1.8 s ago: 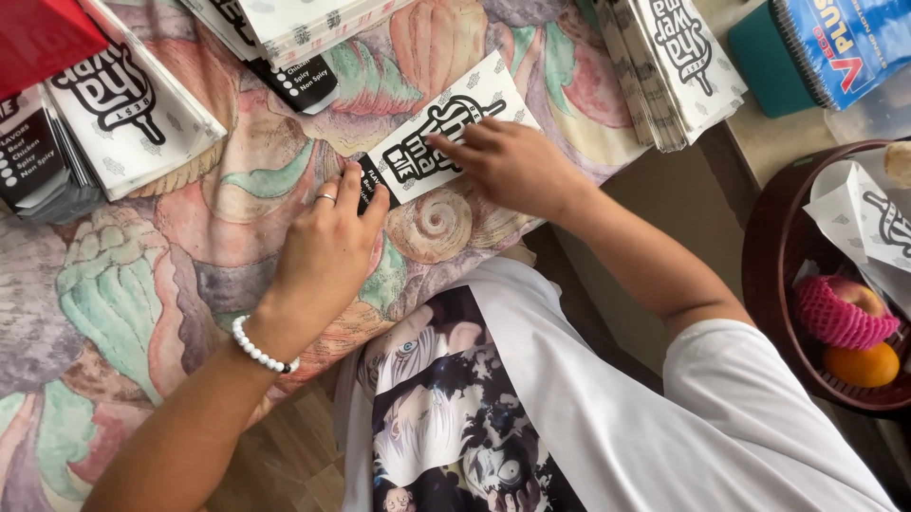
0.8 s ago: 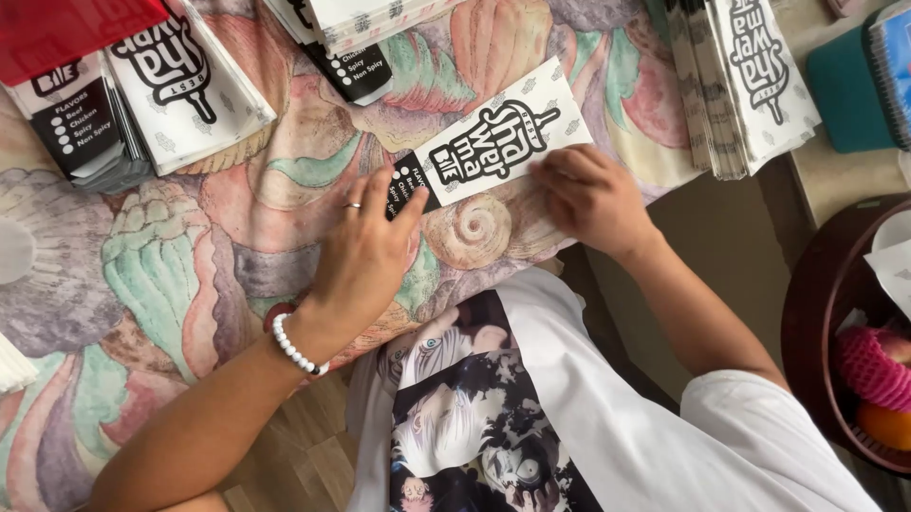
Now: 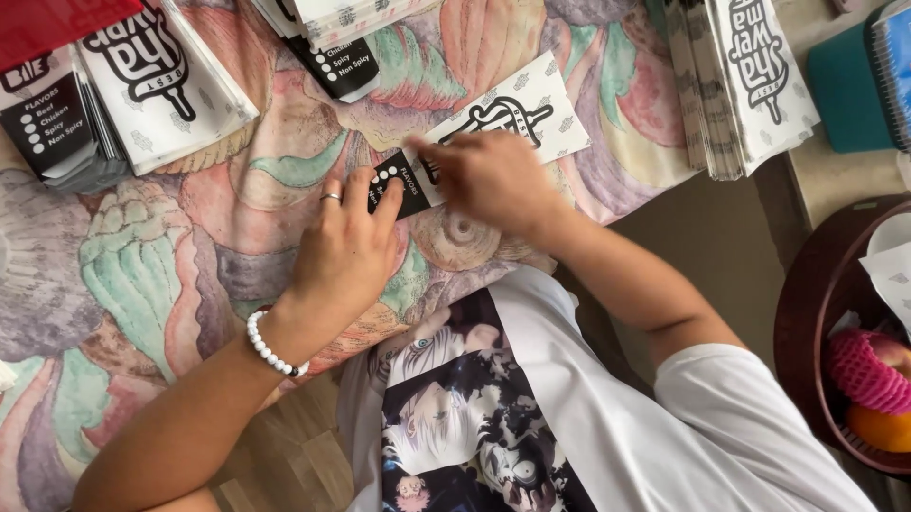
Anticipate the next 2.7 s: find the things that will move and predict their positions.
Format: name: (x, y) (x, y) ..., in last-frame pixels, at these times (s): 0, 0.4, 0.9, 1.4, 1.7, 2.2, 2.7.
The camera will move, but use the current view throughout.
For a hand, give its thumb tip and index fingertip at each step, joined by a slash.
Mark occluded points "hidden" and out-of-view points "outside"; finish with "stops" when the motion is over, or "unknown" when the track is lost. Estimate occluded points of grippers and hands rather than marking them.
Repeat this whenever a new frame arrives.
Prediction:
folded printed shawarma paper wrapper: (484, 138) (483, 139) (486, 135) (504, 116) (533, 125) (506, 144) (571, 187)
left hand: (385, 225)/(392, 185) (374, 193)/(389, 149) (412, 168)/(382, 150) (435, 160)/(424, 147) (444, 175)/(431, 174) (382, 154)/(377, 159) (479, 195)/(409, 218)
right hand: (442, 166)/(407, 143) (574, 66)/(542, 63) (576, 72)/(540, 63) (455, 157)/(495, 77) (449, 182)/(428, 140) (625, 120)/(630, 128) (541, 196)/(567, 181)

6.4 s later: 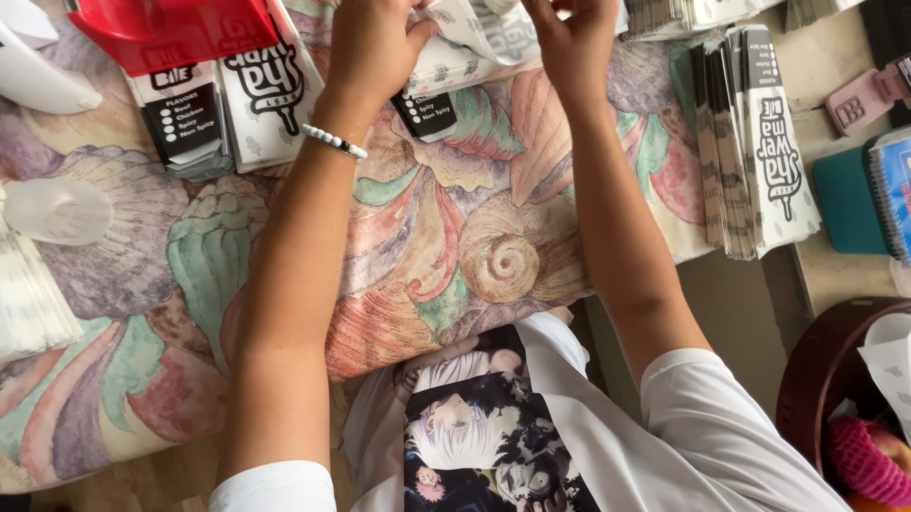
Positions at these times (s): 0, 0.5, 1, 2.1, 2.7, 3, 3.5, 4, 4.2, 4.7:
printed shawarma paper wrapper sheet: (484, 23) (496, 2) outside (499, 127) (510, 99) (511, 112) (520, 106) (527, 113) (540, 115) (530, 119)
small white bottle: (501, 6) outside outside outside hidden hidden hidden hidden hidden hidden

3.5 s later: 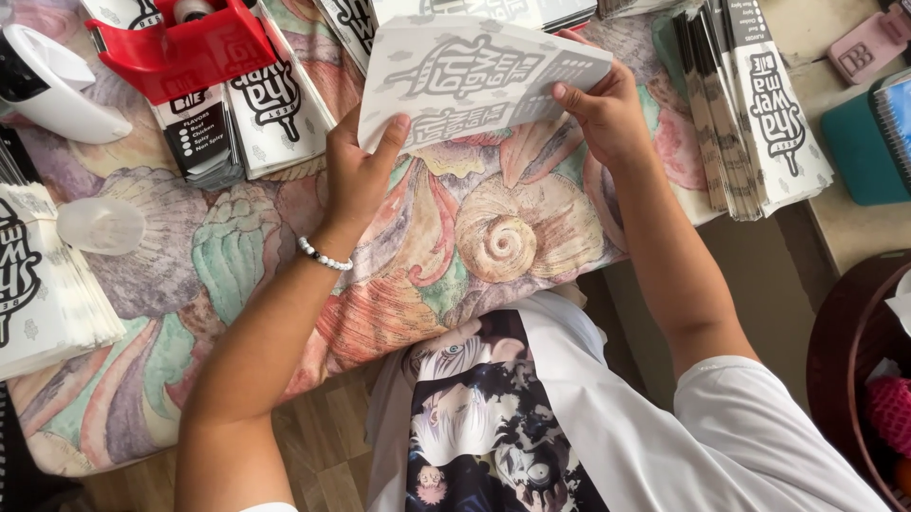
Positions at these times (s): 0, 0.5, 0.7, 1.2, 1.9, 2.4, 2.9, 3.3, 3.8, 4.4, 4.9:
printed shawarma paper wrapper sheet: (481, 82) (487, 89) (488, 85) (474, 90) (505, 220) (494, 223) stops
left hand: (402, 118)/(404, 96) (413, 125)/(415, 107) (419, 126)/(418, 108) (416, 129)/(418, 111) (410, 173)/(404, 138) (415, 162)/(415, 158) (415, 163)/(412, 159) (417, 164)/(415, 160) (414, 165)/(416, 160) (426, 168)/(412, 168) (426, 166)/(404, 182)
right hand: (553, 92)/(557, 54) (569, 108)/(565, 76) (603, 65)/(647, 13) (523, 35)/(524, 34) (487, 144)/(484, 146) (480, 147)/(479, 150) (463, 148)/(461, 149) (466, 153)/(466, 156) (469, 154)/(465, 161) (475, 167)/(449, 161) (477, 161)/(440, 162)

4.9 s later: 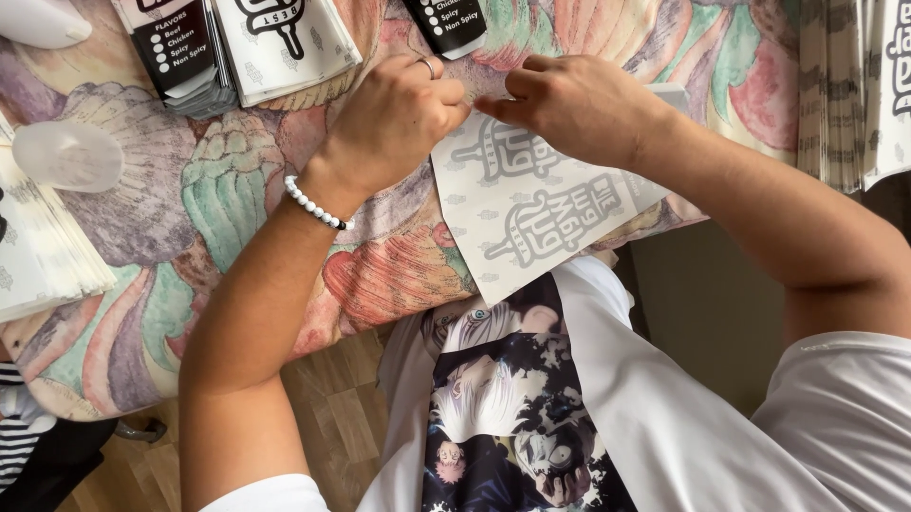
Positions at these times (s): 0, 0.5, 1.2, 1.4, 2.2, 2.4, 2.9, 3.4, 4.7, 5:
left hand: (465, 106)/(437, 126) (412, 111)/(389, 109) (460, 141)/(478, 101) (463, 143)/(478, 100) (456, 138)/(489, 95) (456, 133)/(511, 88) (467, 154)/(515, 101) (482, 136)/(513, 104) (481, 135)/(508, 92) (484, 131)/(509, 100)
right hand: (526, 103)/(481, 101) (526, 104)/(476, 101) (586, 82)/(542, 92) (625, 77)/(590, 88) (660, 88)/(601, 83) (647, 96)/(592, 88) (649, 97)/(566, 87) (641, 105)/(604, 92) (623, 106)/(616, 104) (545, 112)/(541, 113)

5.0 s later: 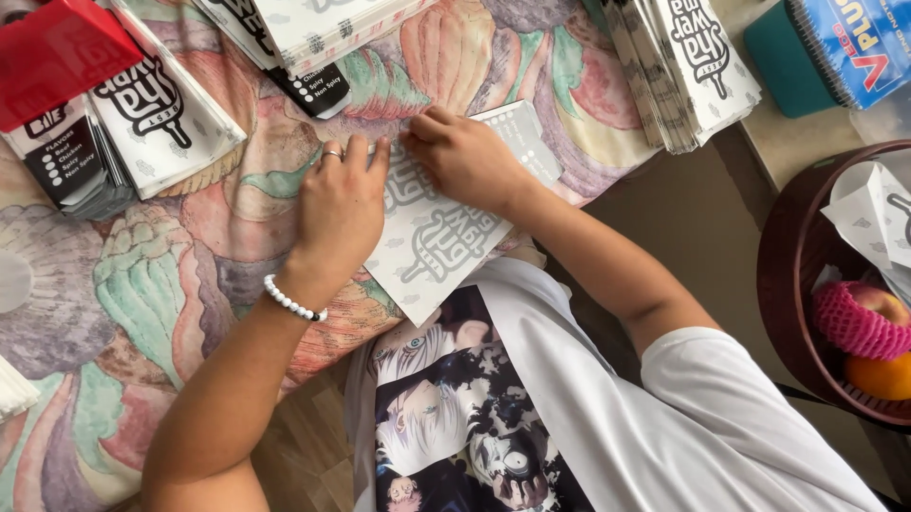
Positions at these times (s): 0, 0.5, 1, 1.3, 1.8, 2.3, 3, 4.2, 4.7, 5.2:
printed shawarma paper wrapper sheet: (444, 203) (443, 209) (441, 205) (443, 208) (447, 198) (444, 82) (431, 84) (455, 120) (452, 126) (449, 110)
left hand: (369, 177)/(383, 146) (367, 169)/(382, 150) (357, 171)/(380, 147) (427, 171)/(393, 134) (445, 156)/(433, 145) (399, 120)/(391, 110) (388, 133)/(393, 116) (353, 138)/(351, 133) (335, 132)/(335, 126) (334, 125)/(332, 121)
right hand: (419, 149)/(417, 150) (435, 152)/(432, 154) (494, 119)/(482, 120) (503, 116)/(488, 116) (529, 93)/(539, 54) (508, 130)/(530, 52) (490, 128)/(488, 121) unknown

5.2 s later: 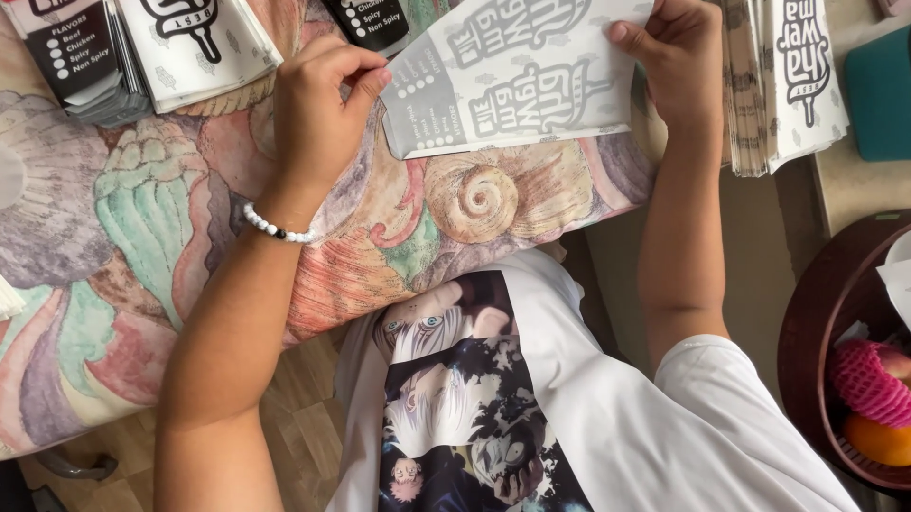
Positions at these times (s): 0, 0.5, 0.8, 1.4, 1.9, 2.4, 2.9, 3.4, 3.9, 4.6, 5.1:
printed shawarma paper wrapper sheet: (515, 77) (509, 82) (507, 85) (498, 92) (520, 104) (511, 108) stops
left hand: (386, 67)/(385, 62) (381, 74)/(375, 71) (383, 76)/(376, 63) (373, 75)/(378, 71) (419, 167)/(425, 163) (416, 164)/(420, 160) (427, 167)/(422, 159) (426, 162)/(422, 163) (427, 173)/(440, 159) (414, 158)/(424, 139) (406, 167)/(429, 138)
right hand: (607, 29)/(614, 22) (594, 26)/(605, 25) (592, 23)/(623, 33) (468, 191)/(467, 171) (470, 189)/(468, 178) (478, 158)/(462, 152) (486, 152)/(465, 154) (504, 155)/(498, 148) (564, 140)/(549, 140) (507, 162)/(497, 152) (565, 138)/(550, 136)

